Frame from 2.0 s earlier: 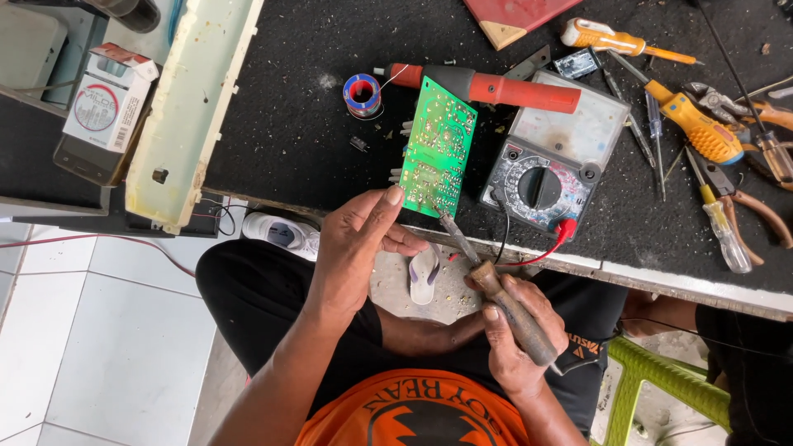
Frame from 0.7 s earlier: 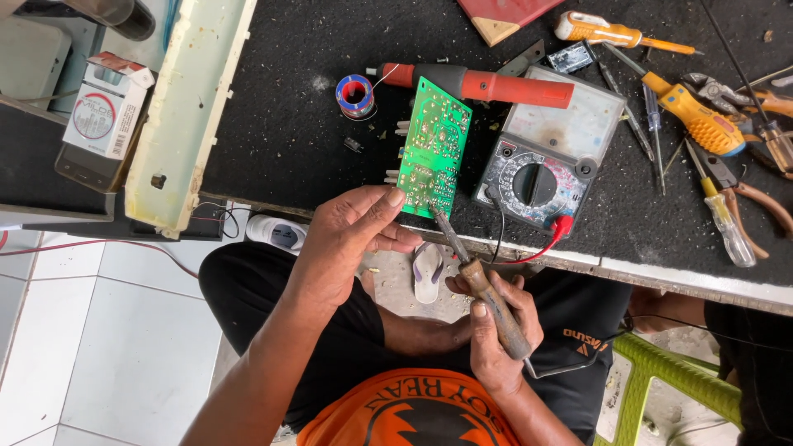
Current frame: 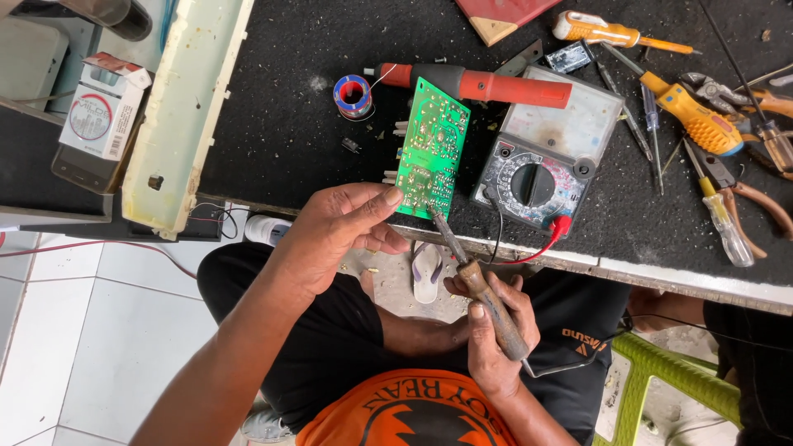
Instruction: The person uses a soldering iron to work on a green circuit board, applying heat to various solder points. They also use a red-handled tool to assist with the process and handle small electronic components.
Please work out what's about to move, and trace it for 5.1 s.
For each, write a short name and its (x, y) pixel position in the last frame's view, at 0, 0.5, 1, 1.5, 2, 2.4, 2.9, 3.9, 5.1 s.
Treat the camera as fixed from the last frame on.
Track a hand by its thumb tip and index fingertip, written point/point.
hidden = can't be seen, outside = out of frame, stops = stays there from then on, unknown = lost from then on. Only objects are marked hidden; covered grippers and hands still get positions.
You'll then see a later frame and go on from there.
left hand: (396, 196)/(410, 204) (395, 198)/(406, 193) (400, 213)/(407, 208) (418, 221)/(404, 209) (422, 214)/(401, 210) (415, 212)/(406, 206) (374, 204)/(398, 214) (397, 197)/(409, 217) (403, 217)/(403, 211)

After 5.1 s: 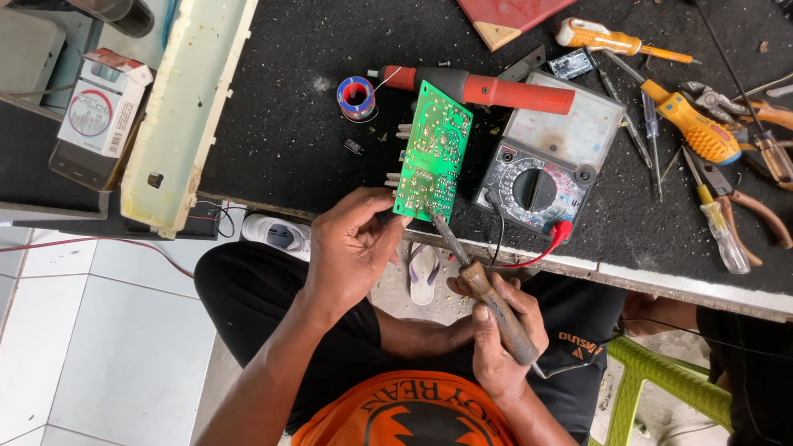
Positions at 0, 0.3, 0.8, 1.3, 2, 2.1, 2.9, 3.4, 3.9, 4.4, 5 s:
wooden-handled soldering iron: (483, 289) (480, 289) (479, 290) (481, 290) (526, 298) (593, 290) outside outside (643, 310) (494, 300) (476, 291)
left hand: (405, 218)/(405, 212) (409, 216)/(405, 210) (405, 213)/(406, 208) (409, 214)/(403, 214) (334, 155)/(329, 143) (337, 156)/(331, 140) (328, 156)/(323, 142) (332, 157)/(327, 143) (361, 177)/(354, 155) (400, 213)/(396, 166) (400, 209)/(402, 169)
right hand: (484, 310)/(497, 282) (480, 310)/(498, 283) (479, 312)/(497, 285) (482, 312)/(500, 286) (525, 330)/(556, 306) (587, 320)/(626, 298) outside outside unknown

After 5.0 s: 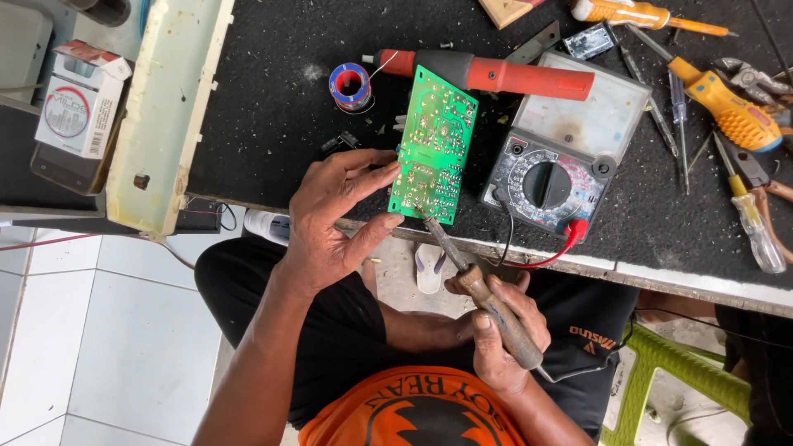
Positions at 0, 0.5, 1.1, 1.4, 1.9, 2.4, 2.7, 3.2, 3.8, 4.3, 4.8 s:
wooden-handled soldering iron: (481, 292) (480, 294) (487, 296) (491, 299) (565, 307) (607, 325) (636, 337) (498, 290) (492, 284) (491, 285) (491, 290)
right hand: (480, 317)/(498, 285) (481, 319)/(496, 286) (486, 319)/(496, 290) (490, 329)/(492, 295) (563, 336)/(582, 303) unknown

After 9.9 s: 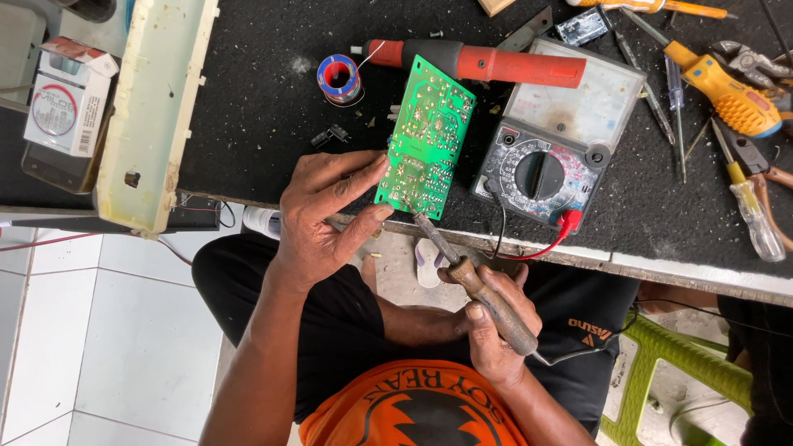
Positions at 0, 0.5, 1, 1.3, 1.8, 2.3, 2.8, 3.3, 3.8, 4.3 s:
wooden-handled soldering iron: (473, 282) (474, 282) (476, 281) (477, 282) (483, 288) (504, 306) (495, 289) (482, 282) stops
right hand: (475, 308)/(485, 273) (476, 309)/(488, 274) (478, 307)/(489, 272) (478, 308)/(489, 276) (480, 316)/(483, 284) (503, 335)/(507, 298) (498, 318)/(509, 278) (486, 312)/(497, 275) (492, 312)/(501, 274) (488, 309)/(494, 269)

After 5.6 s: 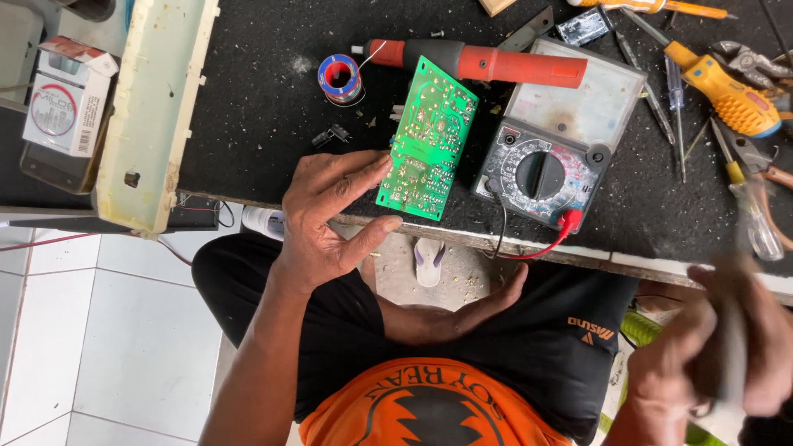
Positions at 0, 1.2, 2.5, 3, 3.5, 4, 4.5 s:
wooden-handled soldering iron: (734, 297) (680, 314) (475, 285) stops
left hand: (397, 219)/(389, 168) (413, 214)/(393, 168) (395, 209)/(386, 165) stops
right hand: (720, 329)/(763, 306) (662, 335)/(710, 314) (475, 310)/(489, 273) (471, 311)/(486, 274) (473, 312)/(487, 278) stops

